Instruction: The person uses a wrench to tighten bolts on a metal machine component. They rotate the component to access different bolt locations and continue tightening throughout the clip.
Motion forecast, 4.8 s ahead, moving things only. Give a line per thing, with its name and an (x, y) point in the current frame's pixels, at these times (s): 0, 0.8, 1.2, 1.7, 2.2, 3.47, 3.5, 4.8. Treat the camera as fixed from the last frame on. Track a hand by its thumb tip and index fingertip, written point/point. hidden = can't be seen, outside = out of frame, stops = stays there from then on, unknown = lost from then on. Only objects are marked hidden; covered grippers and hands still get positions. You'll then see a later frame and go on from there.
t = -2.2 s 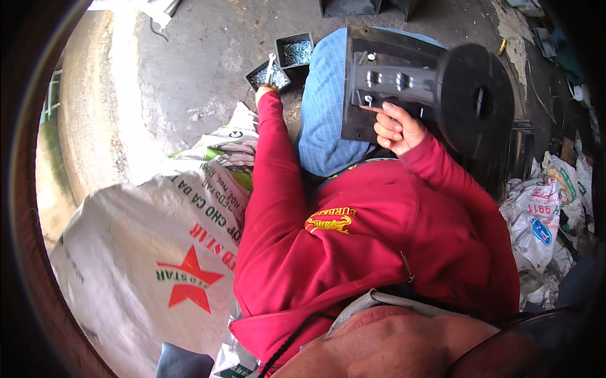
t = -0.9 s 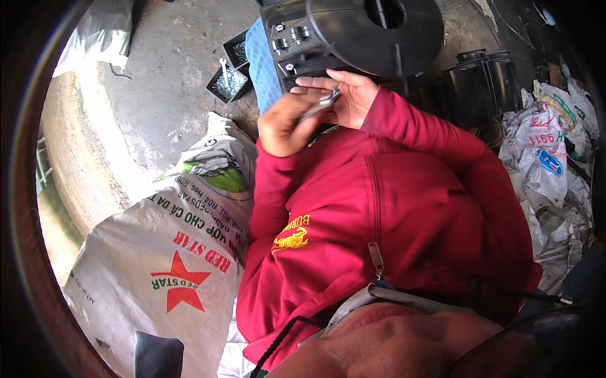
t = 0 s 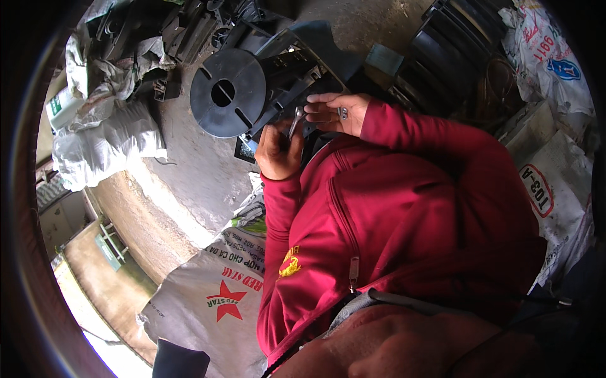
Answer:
silver combination wrench: (294, 125) (285, 130) (282, 129) (305, 106) (346, 110) (299, 105) (301, 106) (318, 81)
small silver bolts and nuts: (343, 113) hidden hidden (366, 94) hidden hidden hidden hidden
left hand: (297, 128)/(289, 122) (288, 133)/(282, 131) (286, 132)/(279, 130) (304, 116)/(303, 107) (343, 116)/(338, 107) (302, 117)/(296, 115) (303, 117)/(297, 115) (307, 85)/(304, 74)
right hand: (325, 98)/(307, 101) (329, 85)/(286, 39) (322, 82)/(289, 45) (356, 80)/(333, 78) (334, 83)/(317, 92) (320, 82)/(329, 89) (320, 81)/(330, 89) (325, 69)/(319, 84)

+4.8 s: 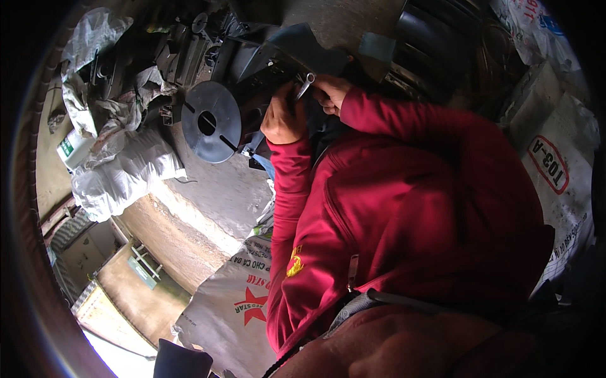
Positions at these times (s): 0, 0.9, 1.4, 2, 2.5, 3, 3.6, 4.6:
silver combination wrench: (304, 88) (306, 92) (289, 96) (290, 93) (299, 79) (283, 92) (290, 91) (303, 83)
left hand: (294, 94)/(289, 85) (300, 97)/(293, 83) (291, 114)/(279, 96) (284, 115)/(280, 91) (299, 87)/(293, 78) (288, 106)/(277, 88) (288, 112)/(283, 88) (306, 88)/(298, 82)
right hand: (311, 74)/(308, 89) (300, 83)/(302, 91) (299, 81)/(305, 91) (299, 83)/(306, 91) (302, 81)/(306, 89) (299, 83)/(303, 90) (301, 80)/(306, 88) (304, 82)/(303, 86)

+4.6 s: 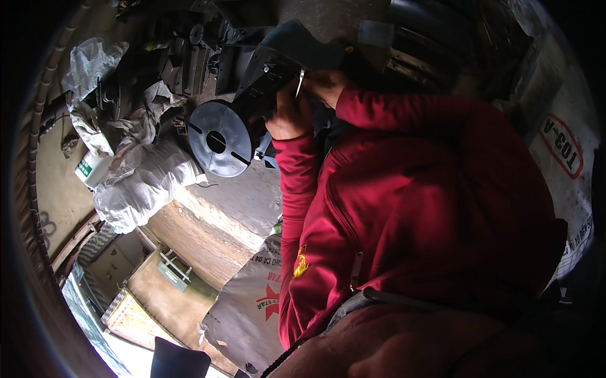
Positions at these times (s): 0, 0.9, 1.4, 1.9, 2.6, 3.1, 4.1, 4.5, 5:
black metal stand with slotted disc: (253, 108) (252, 105) (254, 104) (255, 104) (253, 105) (253, 104) (256, 102) (257, 101) (264, 98)
silver combination wrench: (299, 84) (291, 84) (287, 91) (297, 82) (297, 82) (297, 83) (308, 79) (308, 84) (313, 109)
left hand: (302, 89)/(294, 84) (295, 93)/(282, 85) (292, 106)/(280, 86) (299, 86)/(291, 80) (296, 88)/(289, 81) (302, 87)/(290, 89) (306, 91)/(296, 80) (307, 96)/(297, 89) (314, 113)/(309, 110)
right hand: (301, 82)/(301, 86) (299, 81)/(304, 89) (301, 80)/(304, 87) (304, 78)/(308, 87) (302, 76)/(309, 86) (304, 71)/(314, 86) (310, 63)/(304, 75) (310, 65)/(305, 75) (311, 70)/(310, 73)

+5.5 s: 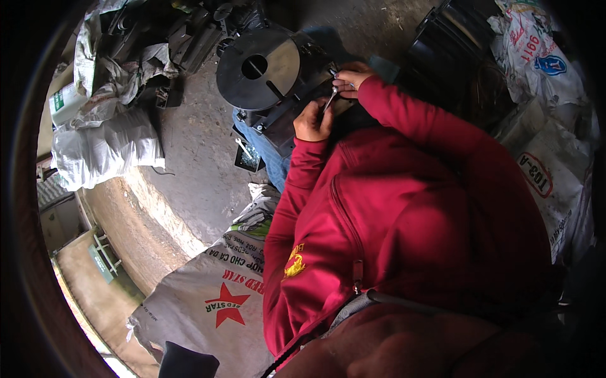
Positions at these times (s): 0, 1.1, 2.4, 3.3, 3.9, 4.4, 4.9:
black metal stand with slotted disc: (284, 76) (281, 77) (275, 80) (272, 81) (278, 77) (288, 84) (287, 86)
silver combination wrench: (329, 100) (346, 82) (331, 74) (325, 79) (327, 76) (314, 114) (321, 121)
small silver bolts and nuts: (347, 87) hidden hidden hidden hidden hidden (330, 121)
left hand: (329, 107)/(326, 102) (335, 89)/(334, 75) (326, 83)/(319, 74) (311, 99)/(318, 73) (310, 93)/(321, 67) (312, 123)/(311, 115) (330, 129)/(317, 115)
right hand: (335, 73)/(338, 71) (356, 64)/(341, 61) (330, 83)/(302, 50) (328, 86)/(301, 47) (333, 84)/(306, 47) (349, 54)/(334, 47) (323, 86)/(302, 110)

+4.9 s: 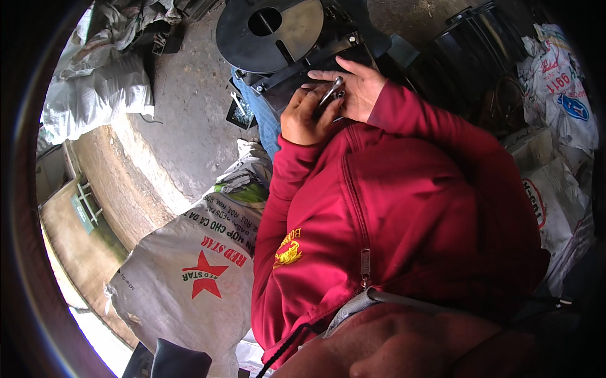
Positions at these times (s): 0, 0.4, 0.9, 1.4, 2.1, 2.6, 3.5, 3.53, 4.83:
silver combination wrench: (329, 94) (334, 90) (286, 80) (303, 67) (304, 67) (287, 83) (278, 79) stops
left hand: (338, 104)/(327, 86) (338, 105)/(328, 92) (296, 79)/(282, 77) (293, 72)/(292, 65) (292, 74)/(294, 64) (288, 101)/(282, 83) (286, 97)/(280, 70) (286, 98)/(279, 71) (274, 100)/(269, 69)
right hand: (339, 57)/(310, 78) (333, 62)/(309, 80) (320, 66)/(323, 73) (305, 57)/(312, 71) (314, 67)/(307, 55) (299, 65)/(299, 59) (299, 69)/(299, 63) (299, 69)/(298, 63) (330, 38)/outside

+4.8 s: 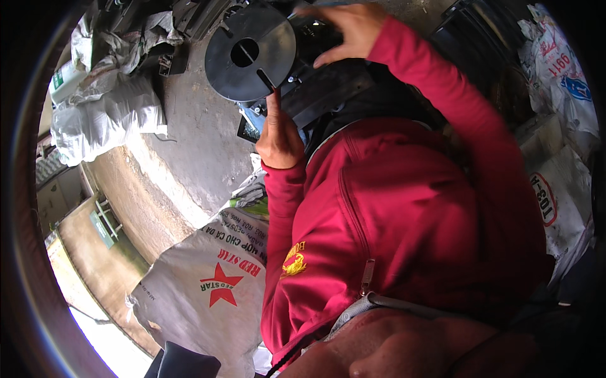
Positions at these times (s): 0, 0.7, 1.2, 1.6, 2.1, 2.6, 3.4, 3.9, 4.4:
silver combination wrench: (276, 96) (282, 97) (280, 96) (282, 89) (269, 101) (288, 93) (276, 100) stops
left hand: (275, 116)/(266, 89) (293, 101)/(278, 89) (286, 98)/(267, 86) (283, 110)/(275, 84) (278, 108)/(271, 83) (288, 112)/(286, 89) (286, 121)/(269, 97) (285, 114)/(274, 90) (286, 112)/(271, 92)
right hand: (322, 51)/(315, 11) (315, 54)/(307, 23) (313, 54)/(305, 24) (312, 54)/(308, 27) (312, 53)/(309, 27) (311, 53)/(308, 28) (293, 83)/(295, 76) stops

